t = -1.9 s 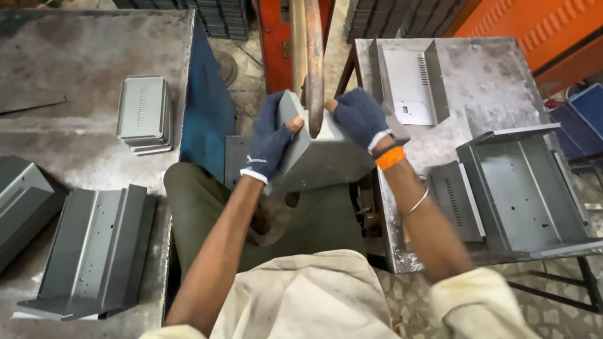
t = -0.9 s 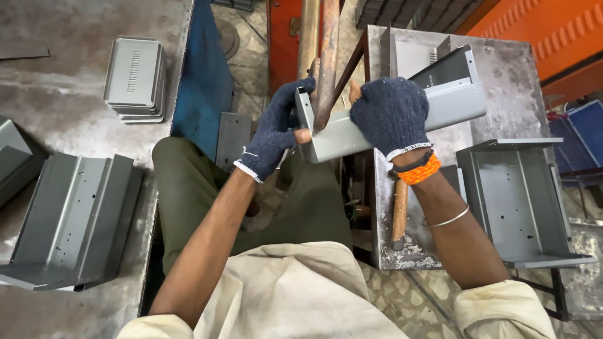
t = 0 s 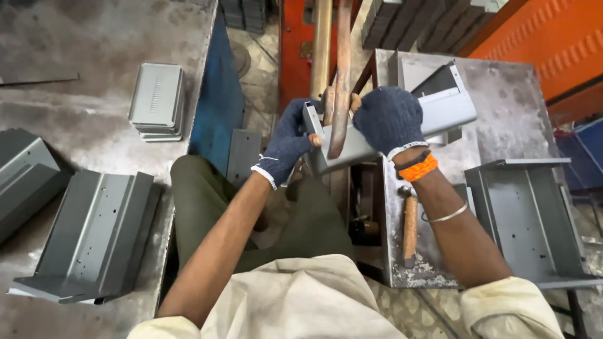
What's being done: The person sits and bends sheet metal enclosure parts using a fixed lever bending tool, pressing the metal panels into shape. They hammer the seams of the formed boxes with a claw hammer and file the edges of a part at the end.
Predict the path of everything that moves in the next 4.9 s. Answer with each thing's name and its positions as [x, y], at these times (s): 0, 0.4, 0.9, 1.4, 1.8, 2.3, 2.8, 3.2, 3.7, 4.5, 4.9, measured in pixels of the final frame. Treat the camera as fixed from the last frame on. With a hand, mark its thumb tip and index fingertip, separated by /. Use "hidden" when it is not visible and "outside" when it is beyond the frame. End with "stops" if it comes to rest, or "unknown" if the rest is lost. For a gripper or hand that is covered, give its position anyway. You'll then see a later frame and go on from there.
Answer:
grey sheet metal enclosure: [396, 122] [397, 129] [397, 144] [329, 201] [305, 190] [268, 103] [264, 106] [264, 110] [265, 111] [270, 113] [273, 102]
left hand: [327, 141]/[316, 106] [319, 123]/[323, 108] [303, 130]/[317, 115] [249, 163]/[255, 169] [300, 162]/[288, 180] [322, 120]/[309, 114] [322, 114]/[311, 108] [321, 115]/[312, 108] [322, 121]/[313, 113] [329, 123]/[315, 126] [333, 115]/[321, 114]
right hand: [361, 109]/[368, 113] [363, 119]/[371, 122] [359, 131]/[372, 139] [398, 184]/[390, 199] [401, 183]/[395, 159] [340, 159]/[358, 113] [340, 161]/[355, 121] [343, 166]/[354, 126] [343, 164]/[354, 125] [345, 164]/[357, 125] [379, 115]/[355, 108]

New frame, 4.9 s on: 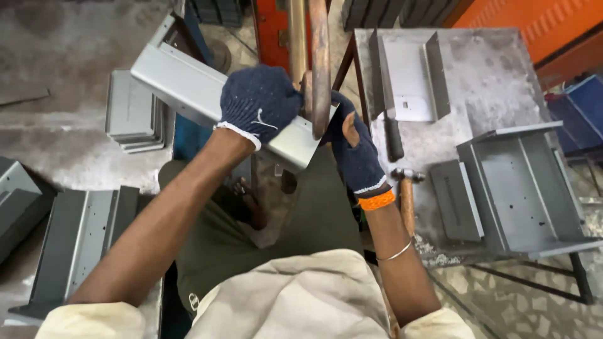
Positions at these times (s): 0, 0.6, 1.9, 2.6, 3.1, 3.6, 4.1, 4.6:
grey sheet metal enclosure: [231, 99] [236, 102] [244, 177] [258, 184] [399, 198] [535, 182] [558, 204] [510, 157]
wooden-handled hammer: [407, 201] [407, 201] [375, 249] [408, 186] [409, 190] stops
left hand: [298, 105]/[286, 105] [298, 101]/[286, 99] [304, 159]/[295, 180] [331, 174]/[320, 198] outside/[541, 290] [440, 250]/[439, 242] [369, 207]/[382, 203] [123, 247]/[94, 232]
right hand: [344, 100]/[321, 95] [348, 113]/[317, 106] [377, 227]/[368, 241] [406, 195]/[408, 173] outside/[583, 252] [510, 196]/[538, 196] [465, 186]/[481, 187] [232, 191]/[230, 190]

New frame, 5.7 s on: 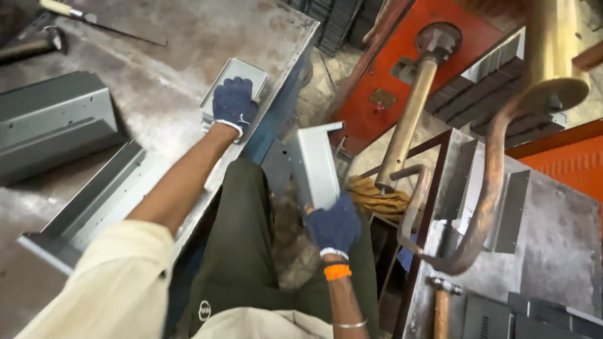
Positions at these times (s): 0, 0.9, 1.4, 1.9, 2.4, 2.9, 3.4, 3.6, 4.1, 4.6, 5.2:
grey sheet metal chassis with holes: [318, 174] [325, 223] [390, 320] outside outside outside outside outside outside [572, 322] outside
small grey vented panel: [236, 89] [242, 179] [242, 205] [300, 211] [346, 231] [357, 233] [379, 237] [386, 219] [395, 213] [390, 208] [398, 294]
left hand: [248, 103]/[247, 92] [229, 178]/[258, 176] [243, 208]/[272, 204] [306, 226]/[329, 216] [333, 231]/[345, 238] [355, 220]/[355, 233] [392, 321]/[365, 218] [397, 295]/[378, 198] [399, 279]/[389, 187] [397, 280]/[385, 190] [381, 236]/[394, 212]
right hand: [315, 211]/[337, 195] [316, 229]/[345, 219] [312, 228]/[379, 226] outside [442, 303]/[436, 289] [427, 305]/[422, 286] [443, 299]/[441, 276] [450, 264]/[453, 254] [459, 264]/[447, 251] [446, 254]/[452, 250] [478, 297]/[476, 282]

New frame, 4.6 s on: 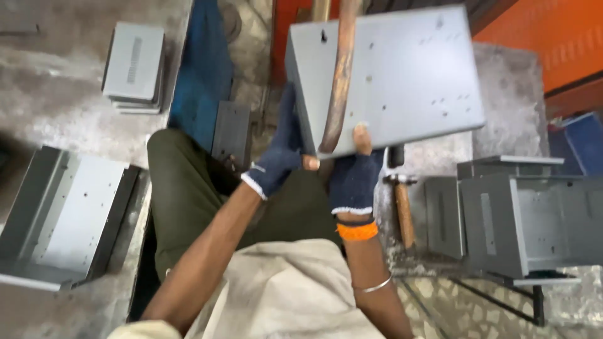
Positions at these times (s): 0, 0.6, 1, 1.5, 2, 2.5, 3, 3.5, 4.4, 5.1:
wooden-handled hammer: [403, 209] [403, 209] [403, 209] [403, 209] [403, 209] [403, 209] [403, 209] [387, 215] [317, 239] [328, 221]
grey sheet metal chassis with holes: [386, 80] [373, 107] [388, 94] [389, 95] [388, 97] [390, 91] [355, 85] [350, 86] [334, 98] [319, 88]
small grey vented panel: [299, 99] [324, 173] [353, 169] [353, 169] [350, 171] [355, 168] [342, 165] [340, 158] [343, 161] [348, 148]
left hand: [323, 164]/[290, 83] [282, 118]/[291, 93] [303, 123]/[320, 112] [308, 125]/[323, 113] [309, 122]/[321, 113] [307, 131]/[319, 118] [289, 113]/[280, 102] [297, 99]/[293, 105] [309, 107]/[298, 113] [297, 105]/[291, 113]
right hand: [361, 125]/[370, 122] [396, 154]/[397, 144] [419, 139]/[413, 129] [421, 137]/[419, 129] [420, 137]/[413, 129] [416, 133]/[417, 123] [408, 111]/[395, 109] [414, 105]/[403, 97] [312, 210]/[317, 193] [317, 187]/[324, 176]

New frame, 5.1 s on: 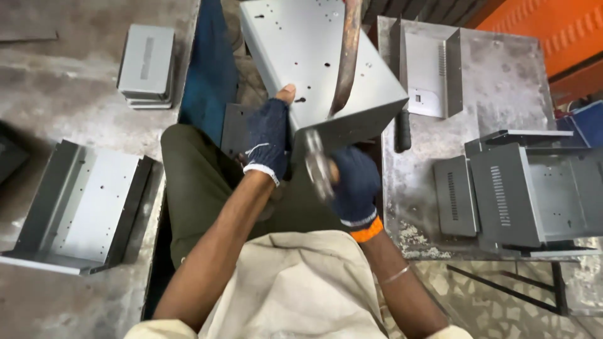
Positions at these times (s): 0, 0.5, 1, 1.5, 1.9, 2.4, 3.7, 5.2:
wooden-handled hammer: [330, 171] [340, 163] [396, 191] [420, 201] stops
grey sheet metal chassis with holes: [320, 66] [321, 59] [332, 65] [359, 88] [391, 65] [388, 60] [328, 48] [412, 103]
small grey vented panel: [351, 126] [373, 117] [347, 136] [342, 159] [374, 148] [378, 145] [302, 131] [316, 118]
left hand: [299, 83]/[293, 94] [287, 91]/[292, 104] [297, 89]/[294, 96] [298, 77]/[296, 68] [350, 132]/[333, 72] [347, 136]/[322, 79] [268, 118]/[253, 81] [332, 136]/[321, 81]
right hand: [321, 163]/[328, 153] [331, 167]/[342, 141] [391, 201]/[398, 184] [410, 100]/[400, 100] [437, 97]/[427, 89] [432, 97]/[428, 87] [371, 89]/[365, 70] [367, 95]/[378, 99]

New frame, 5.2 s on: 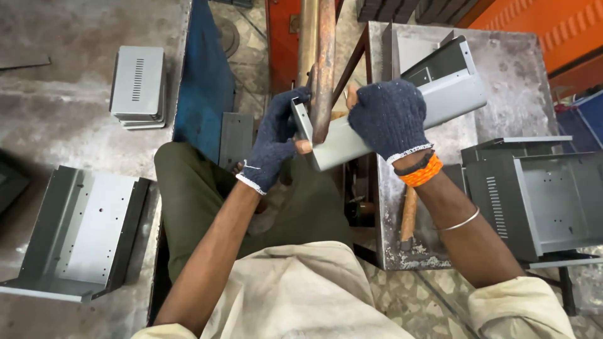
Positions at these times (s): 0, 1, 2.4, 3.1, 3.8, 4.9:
grey sheet metal chassis with holes: [396, 111] [389, 115] [241, 93] [242, 97] [241, 100] [252, 91]
small grey vented panel: [303, 132] [306, 144] [325, 147] hidden hidden hidden
left hand: [319, 149]/[304, 96] [304, 110]/[313, 87] [307, 106]/[292, 107] [310, 104]/[296, 98] [311, 105]/[296, 103] [317, 95]/[306, 91]
right hand: [352, 105]/[364, 108] [354, 103]/[362, 105] [326, 151]/[349, 96] [328, 148]/[339, 104] [331, 148]/[339, 106] [356, 112]/[337, 95]

